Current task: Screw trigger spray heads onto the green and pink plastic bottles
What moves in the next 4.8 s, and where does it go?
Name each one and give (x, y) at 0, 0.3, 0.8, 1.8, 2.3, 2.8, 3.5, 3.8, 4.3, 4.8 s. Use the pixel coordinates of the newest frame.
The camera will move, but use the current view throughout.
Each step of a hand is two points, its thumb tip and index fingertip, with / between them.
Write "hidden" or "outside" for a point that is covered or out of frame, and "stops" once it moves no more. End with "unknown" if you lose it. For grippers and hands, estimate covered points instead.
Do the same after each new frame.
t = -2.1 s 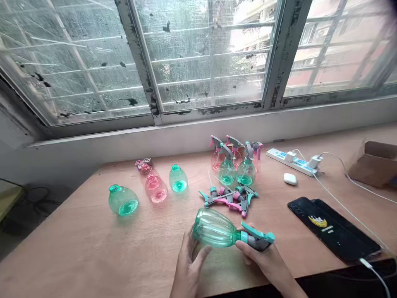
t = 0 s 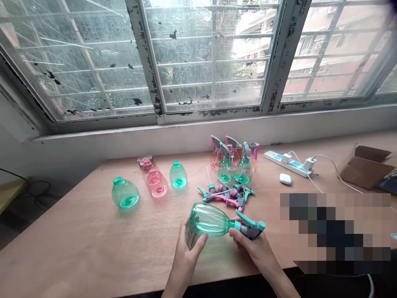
green spray bottle with teal and grey trigger head: (216, 221) (215, 224) (215, 223) (205, 223) stops
left hand: (206, 229)/(199, 213) (204, 227)/(196, 214) (204, 233)/(193, 217) (195, 232)/(185, 218) (195, 232)/(184, 218) (194, 229)/(183, 214) (194, 228)/(184, 215) (191, 229)/(181, 217) stops
right hand: (230, 225)/(229, 218) (228, 228)/(228, 224) (228, 231)/(229, 227) (219, 228)/(221, 227) (219, 228)/(221, 227) (219, 229)/(221, 229) (219, 230)/(220, 231) stops

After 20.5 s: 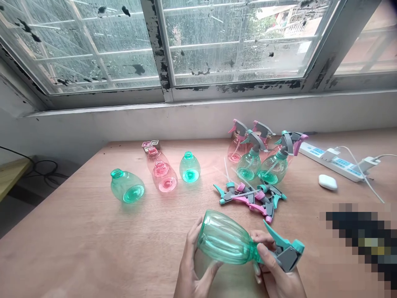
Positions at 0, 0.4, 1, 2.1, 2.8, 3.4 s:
green spray bottle with teal and grey trigger head: (233, 241) (231, 244) (233, 245) (239, 249) stops
left hand: (222, 257)/(205, 228) (210, 250)/(205, 233) (211, 250)/(208, 230) (218, 258)/(212, 240) (220, 263)/(211, 242) (223, 263)/(210, 228)
right hand: (258, 245)/(254, 244) (260, 242)/(254, 247) (265, 246)/(258, 247) (276, 244)/(268, 249) (270, 245)/(265, 251) (269, 246)/(265, 248)

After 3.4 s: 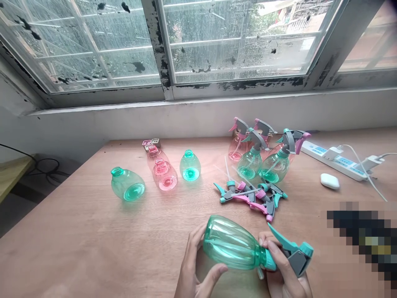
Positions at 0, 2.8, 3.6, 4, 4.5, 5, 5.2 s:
green spray bottle with teal and grey trigger head: (238, 246) (306, 164) stops
black phone with yellow banana picture: (373, 243) (373, 243) (379, 249) (349, 254) (353, 255) (350, 252) (350, 251)
left hand: (223, 261)/(210, 227) (212, 260)/(210, 236) (216, 265)/(216, 240) stops

